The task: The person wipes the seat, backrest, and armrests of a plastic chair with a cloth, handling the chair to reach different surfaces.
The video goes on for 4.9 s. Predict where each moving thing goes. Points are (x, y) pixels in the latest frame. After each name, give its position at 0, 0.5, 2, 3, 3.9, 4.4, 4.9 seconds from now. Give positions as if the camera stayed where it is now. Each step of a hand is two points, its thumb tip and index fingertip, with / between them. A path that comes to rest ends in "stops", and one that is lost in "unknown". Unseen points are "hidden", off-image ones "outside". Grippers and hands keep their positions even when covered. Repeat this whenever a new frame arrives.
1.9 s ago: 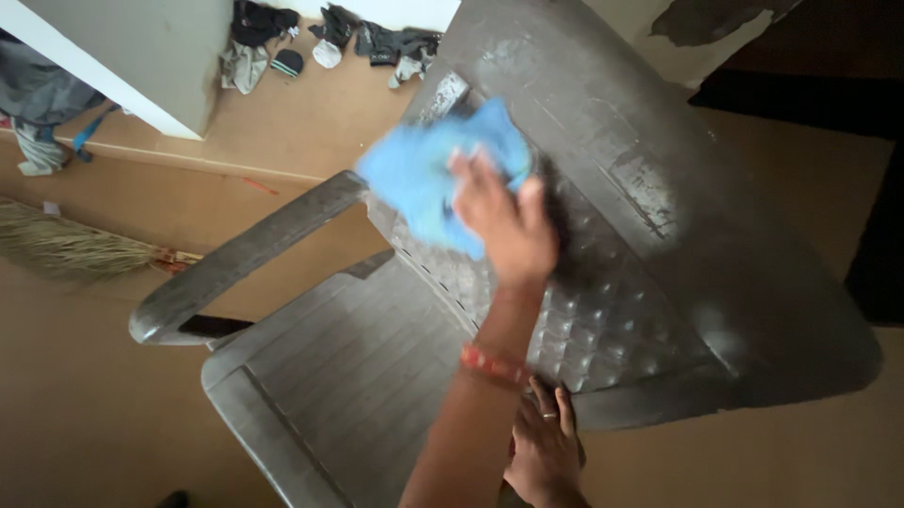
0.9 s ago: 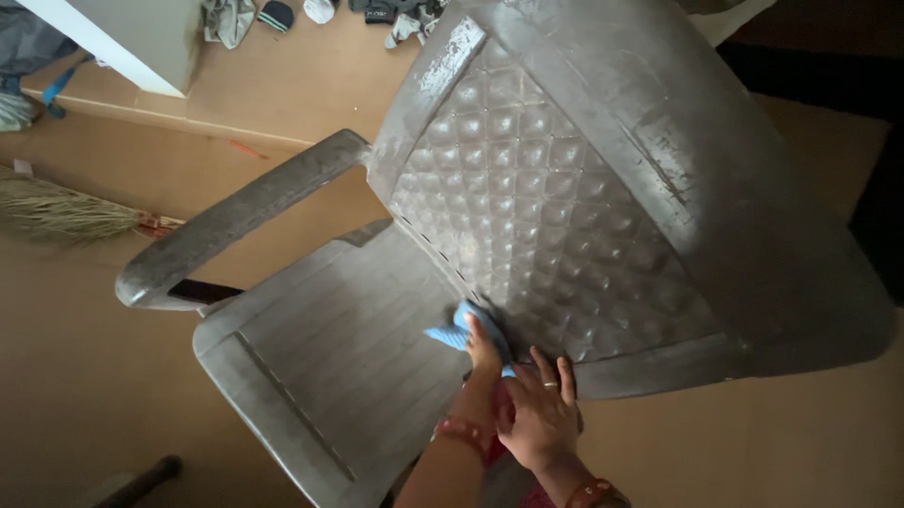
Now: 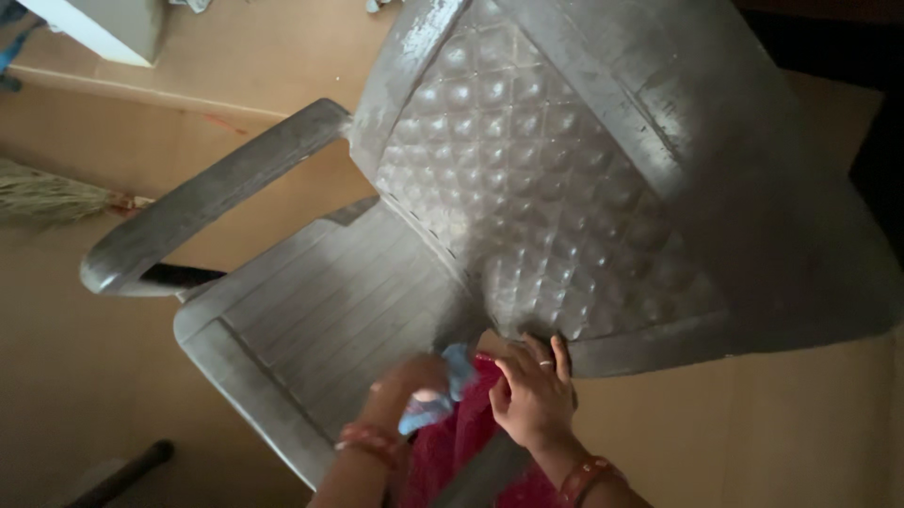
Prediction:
blue cloth: (444, 387) (477, 362) (381, 274) (275, 346) (253, 362) (229, 317) (287, 393)
left hand: (427, 347)/(425, 336) (447, 298)/(455, 284) (419, 316)/(396, 278) (308, 368)/(262, 334) (282, 365)/(222, 390) (245, 323)/(192, 354) (290, 399)/(274, 415)
right hand: (502, 381)/(493, 357) (498, 383)/(496, 369) (507, 379)/(505, 367) (426, 337)/(394, 268) (428, 346)/(395, 262) (435, 345)/(400, 262) (431, 340)/(397, 257)

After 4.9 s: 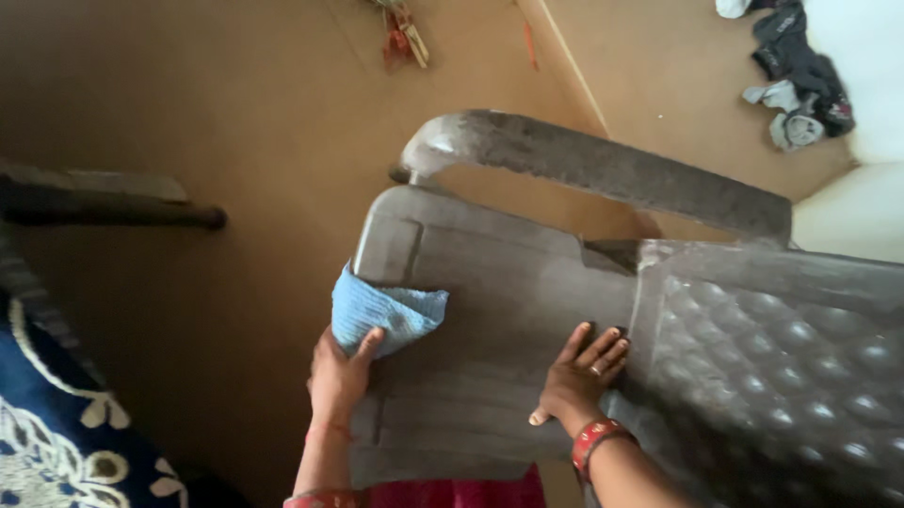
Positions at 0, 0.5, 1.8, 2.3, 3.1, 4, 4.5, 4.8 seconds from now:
blue cloth: (381, 310) (444, 180) (591, 83) (436, 77) (543, 132) (702, 259) (615, 289) (505, 313)
left hand: (384, 325)/(345, 310) (430, 182)/(415, 172) (635, 117)/(600, 103) (394, 72)/(418, 73) (657, 126)/(632, 153) (748, 307)/(708, 253) (573, 299)/(592, 281) (491, 342)/(489, 341)
right hand: (532, 417)/(592, 324) (532, 418)/(593, 323) (525, 412)/(592, 322) (532, 407)/(597, 318) (531, 412)/(594, 318) (573, 378)/(596, 328) (553, 422)/(617, 331) (555, 422)/(623, 334)

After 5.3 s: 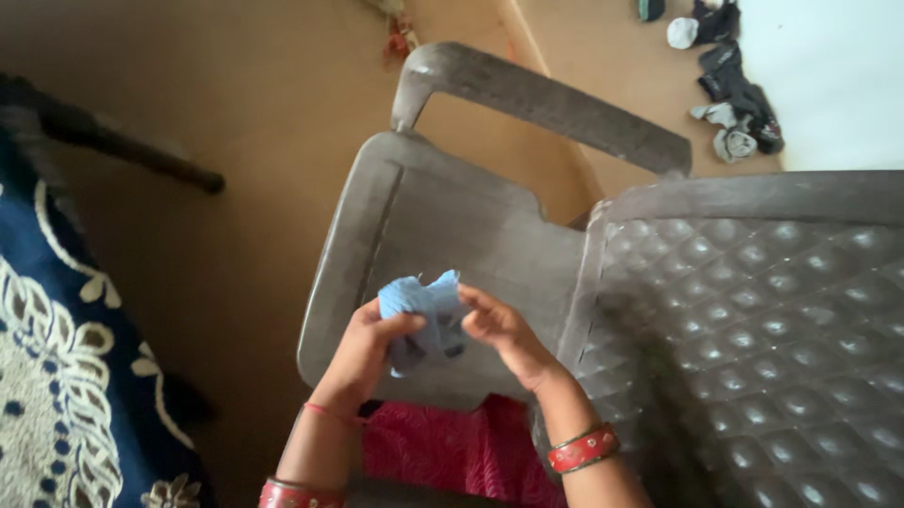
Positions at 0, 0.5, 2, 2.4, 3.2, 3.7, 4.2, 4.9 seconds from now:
blue cloth: (424, 313) (462, 266) (451, 295) (462, 296) (588, 417) outside outside (894, 460)
left hand: (415, 321)/(423, 300) (359, 304)/(373, 284) (457, 317)/(458, 319) (465, 317)/(437, 300) (603, 481)/(594, 466) outside outside outside
right hand: (471, 323)/(461, 292) (571, 254)/(573, 239) (529, 364)/(568, 272) (530, 360)/(573, 274) outside/(641, 455) outside outside outside

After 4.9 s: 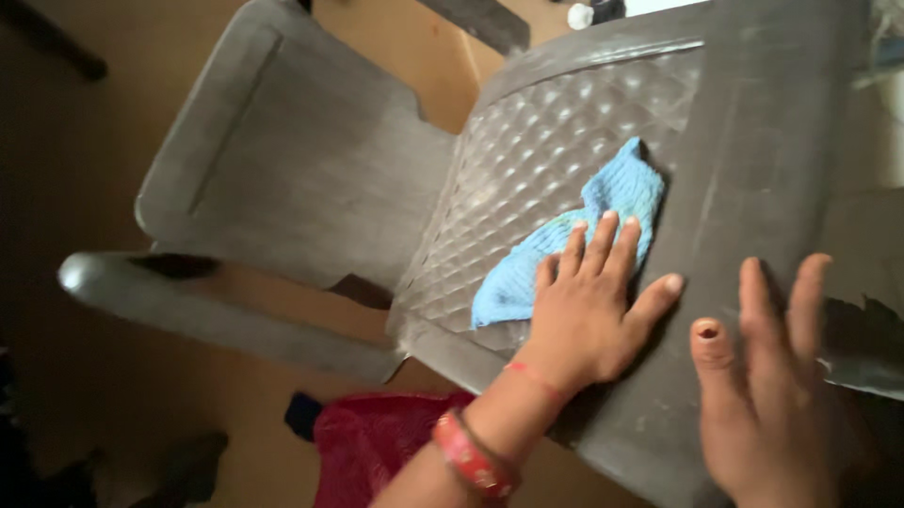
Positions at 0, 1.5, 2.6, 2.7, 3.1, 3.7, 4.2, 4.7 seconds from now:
blue cloth: (572, 237) (134, 367) (42, 317) (81, 303) (167, 273) (116, 193) (170, 11) (180, 86)
left hand: (680, 288)/(639, 220) (186, 394)/(166, 367) (42, 331)/(78, 322) (49, 319)/(85, 304) (126, 298)/(144, 272) (116, 210)/(131, 203) outside/(181, 5) (185, 67)/(206, 96)
right hand: (703, 327)/(754, 264) (256, 382)/(224, 322) (240, 366)/(267, 316) (239, 361)/(268, 314) (276, 314)/(308, 294) (262, 105)/(297, 81) (274, 65)/(305, 41) (264, 58)/(307, 39)

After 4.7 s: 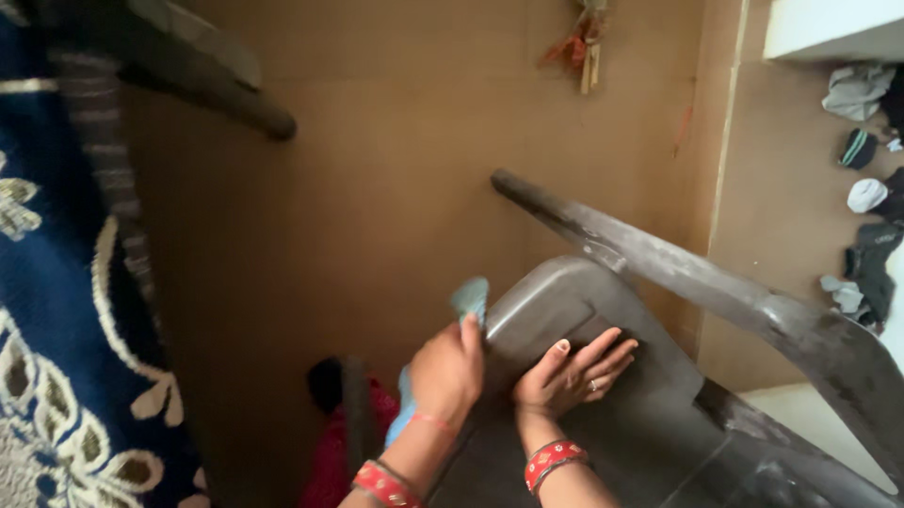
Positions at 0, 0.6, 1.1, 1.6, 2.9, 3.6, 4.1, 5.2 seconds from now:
blue cloth: (452, 325) (708, 238) (589, 204) (688, 227) (471, 305) (417, 383) (531, 277) hidden
left hand: (474, 318)/(471, 340) (738, 257)/(766, 268) (617, 204)/(616, 208) (680, 206)/(673, 204) (474, 353)/(464, 329) (394, 438)/(396, 412) (529, 317)/(520, 269) (530, 233)/(521, 241)

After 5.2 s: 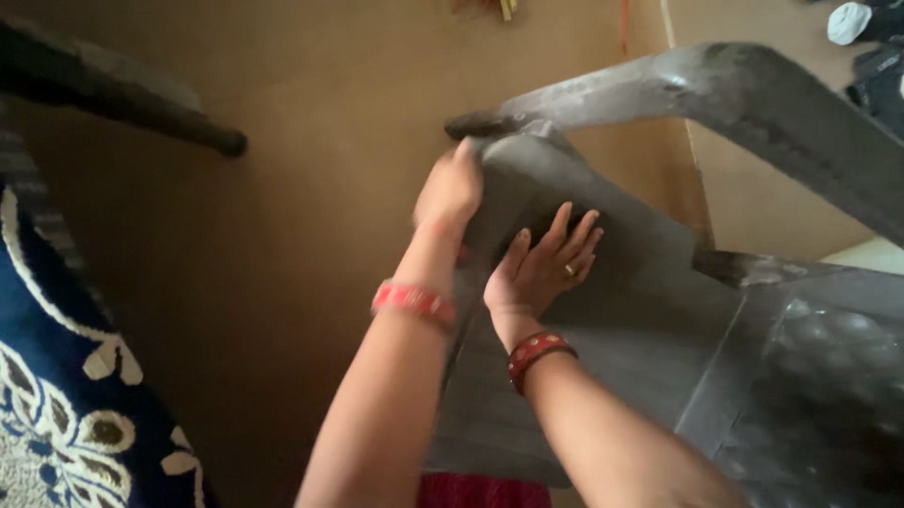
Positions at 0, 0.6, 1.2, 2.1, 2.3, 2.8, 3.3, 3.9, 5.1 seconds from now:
blue cloth: hidden hidden (352, 462) outside outside outside outside outside outside
left hand: (463, 143)/(467, 159) (376, 340)/(395, 340) outside/(334, 475) outside outside outside outside outside outside
right hand: (523, 231)/(570, 205) (523, 231)/(571, 203) (519, 217)/(567, 188) outside outside outside outside outside outside

